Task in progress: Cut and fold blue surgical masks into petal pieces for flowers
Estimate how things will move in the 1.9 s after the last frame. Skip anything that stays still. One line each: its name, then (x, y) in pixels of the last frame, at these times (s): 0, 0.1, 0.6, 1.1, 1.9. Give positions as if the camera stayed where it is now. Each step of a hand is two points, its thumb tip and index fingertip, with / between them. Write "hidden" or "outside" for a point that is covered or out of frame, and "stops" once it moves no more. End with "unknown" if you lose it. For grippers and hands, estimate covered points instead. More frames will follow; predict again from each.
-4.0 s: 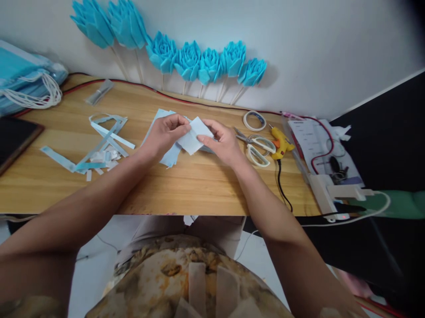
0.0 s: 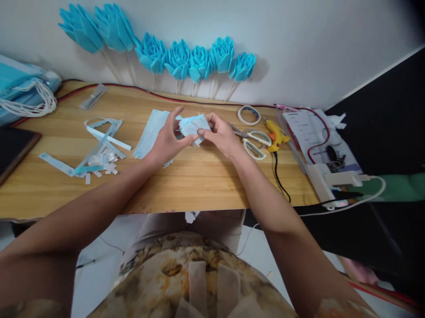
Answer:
left hand: (195, 136)/(184, 108) (192, 135)/(187, 110) (192, 141)/(191, 115) (192, 135)/(192, 131) (190, 126)/(185, 126)
right hand: (197, 130)/(201, 125) (195, 132)/(200, 125) (198, 140)/(194, 122) (199, 135)/(193, 122) (203, 122)/(198, 110)

